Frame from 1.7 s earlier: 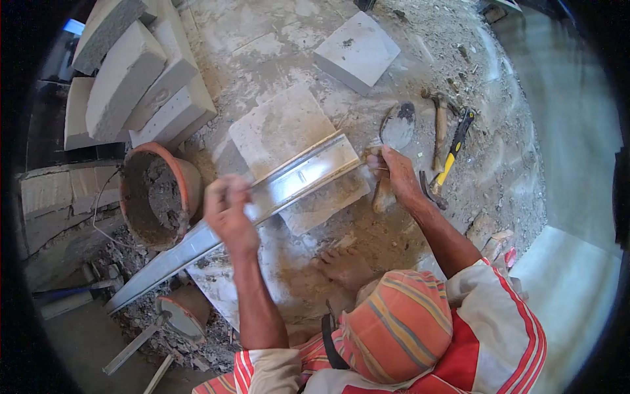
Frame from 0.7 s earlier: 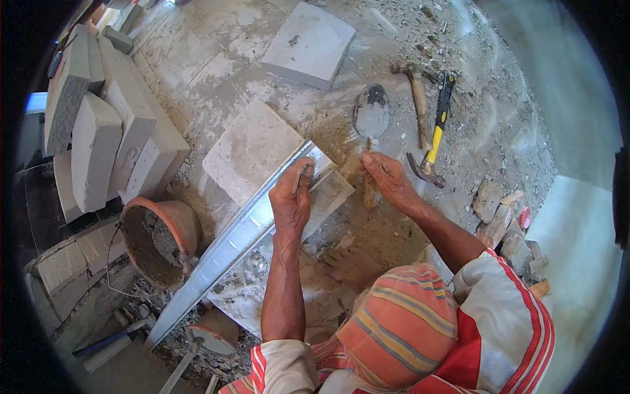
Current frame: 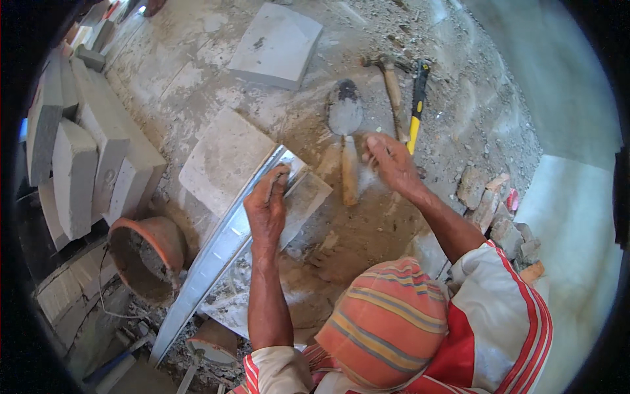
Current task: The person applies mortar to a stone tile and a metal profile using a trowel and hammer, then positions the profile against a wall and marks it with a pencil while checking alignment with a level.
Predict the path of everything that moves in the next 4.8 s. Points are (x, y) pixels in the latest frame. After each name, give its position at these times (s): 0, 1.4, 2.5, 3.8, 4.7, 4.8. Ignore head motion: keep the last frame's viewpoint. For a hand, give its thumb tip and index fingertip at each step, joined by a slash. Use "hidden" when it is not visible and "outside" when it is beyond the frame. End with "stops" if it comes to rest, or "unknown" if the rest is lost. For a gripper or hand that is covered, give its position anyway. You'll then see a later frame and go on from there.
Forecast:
claw hammer with wooden handle: (392, 87) (365, 173) (347, 156) (361, 155) (392, 165) (389, 164)
thick steel nail: (273, 187) (293, 175) (292, 169) (288, 174) (277, 179) (275, 179)
right hand: (371, 143)/(366, 147) (367, 203)/(371, 160) (355, 197)/(360, 150) (345, 194)/(357, 164) (395, 178)/(402, 161) (388, 176)/(393, 159)

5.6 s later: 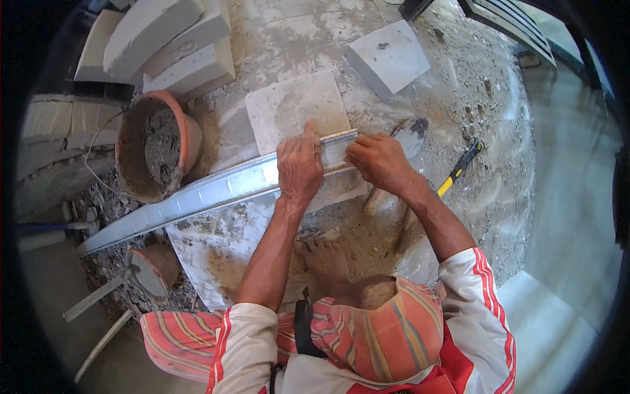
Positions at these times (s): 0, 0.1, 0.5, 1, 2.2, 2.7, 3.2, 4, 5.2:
claw hammer with wooden handle: (407, 223) (407, 223) (407, 223) (407, 223) (407, 223) (407, 223) (410, 210) (415, 209) (397, 159)
left hand: (316, 142)/(309, 122) (317, 143)/(309, 122) (319, 145)/(312, 122) (319, 145)/(312, 122) (328, 158)/(325, 144) (332, 156)/(332, 147) (328, 149)/(326, 143) (328, 151)/(326, 145) (330, 152)/(329, 148)
right hand: (357, 161)/(355, 157) (354, 163)/(355, 159) (358, 157)/(360, 153) (360, 154)/(371, 151) (354, 149)/(353, 144) (345, 155)/(343, 150) (414, 191)/(430, 179) (407, 208)/(411, 208) (377, 190)/(386, 154)

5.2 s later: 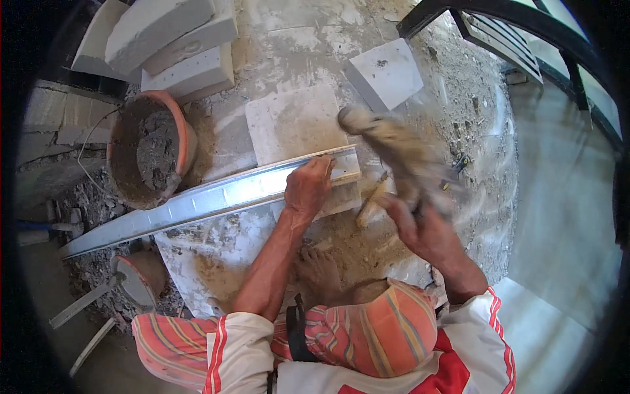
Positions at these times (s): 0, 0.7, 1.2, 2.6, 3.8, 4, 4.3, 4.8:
claw hammer with wooden handle: (407, 175) (390, 184) (386, 185) (381, 246) stops
thick steel nail: (329, 165) hidden hidden hidden (258, 183) stops
thin dark nail: hidden hidden hidden hidden hidden (335, 161) (332, 159) (372, 123)
left hand: (330, 164)/(329, 160) (332, 168)/(331, 163) (330, 168)/(330, 165) (312, 168)/(305, 152) (300, 164)/(299, 163) (298, 165)/(298, 162) (297, 166)/(296, 161) (304, 164)/(297, 162)
right hand: (384, 203)/(394, 170) (381, 207)/(393, 184) (385, 208)/(393, 188) (349, 175)/(351, 155) (331, 169)/(339, 168) (341, 168)/(350, 167) (336, 167)/(343, 166) (391, 116)/(401, 131)

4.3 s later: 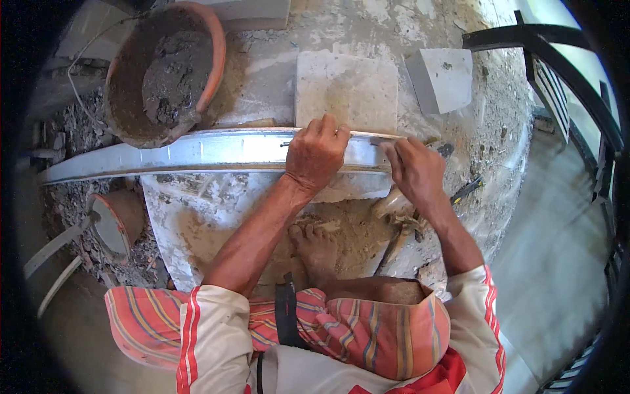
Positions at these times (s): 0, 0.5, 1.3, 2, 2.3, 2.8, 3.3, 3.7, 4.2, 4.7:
long silver metal channel profile: (222, 150) (227, 150) (197, 136) (186, 131) (198, 126) (213, 138) (231, 137) (201, 144) (191, 147) (191, 147)
thick steel nail: (285, 145) (287, 143) hidden hidden hidden hidden hidden hidden hidden (247, 204)
thin dark nail: (378, 144) (432, 123) hidden hidden (261, 118) (267, 132) (366, 134) (355, 158) (283, 202) hidden
left hand: (337, 138)/(337, 133) (347, 139)/(342, 135) (81, 213)/(90, 217) (116, 153)/(131, 157) (120, 159)/(125, 159) (123, 157)/(126, 158) (125, 163)/(131, 164) (139, 187)/(136, 184) (290, 221)/(276, 202) (269, 198)/(264, 190)
right hand: (379, 153)/(387, 154) (455, 126)/(457, 143) (290, 107)/(300, 109) (270, 102)/(284, 86) (257, 112)/(277, 95) (280, 114)/(296, 111) (383, 136)/(391, 135) (368, 164)/(369, 157) (291, 205)/(289, 198) (329, 144)/(329, 125)

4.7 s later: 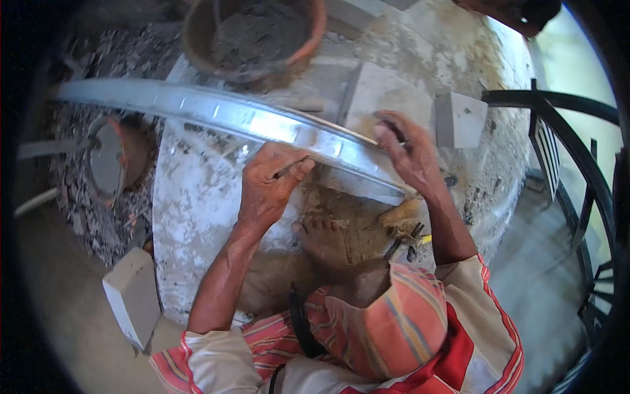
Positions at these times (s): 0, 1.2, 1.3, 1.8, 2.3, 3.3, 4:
long silver metal channel profile: (231, 114) (243, 123) (242, 123) (249, 125) (244, 118) stops
thick steel nail: (291, 166) (322, 161) (328, 162) (348, 167) (352, 168) stops
left hand: (317, 167)/(312, 159) (337, 161)/(336, 154) (342, 161)/(341, 153) (358, 166)/(357, 158) (359, 168)/(361, 161) stops
right hand: (381, 138)/(382, 125) (358, 155)/(410, 130) (355, 154)/(407, 129) (359, 149)/(407, 127) (412, 145)/(432, 132) (456, 188)/(462, 177) (389, 254)/(391, 253)

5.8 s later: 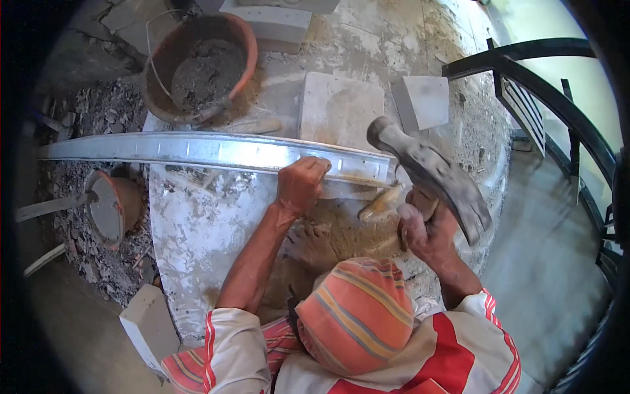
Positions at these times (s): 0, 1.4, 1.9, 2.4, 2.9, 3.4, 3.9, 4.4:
claw hammer with wooden handle: (424, 195) (400, 187) (403, 189) (403, 192) (415, 196) (417, 204) (410, 204) (406, 199)
left hand: (325, 170)/(327, 167) (326, 171)/(323, 168) (337, 172)/(333, 169) (334, 168)/(331, 168) (329, 167)/(325, 164) (322, 183)/(323, 181) (320, 176)/(315, 175) (320, 164)/(315, 168)
right hand: (393, 211)/(400, 188) (379, 205)/(386, 182) (405, 199)/(406, 198) (400, 205)/(401, 205) (408, 204)/(404, 206) (410, 205)/(404, 213) (406, 205)/(400, 210) (401, 200)/(397, 209)

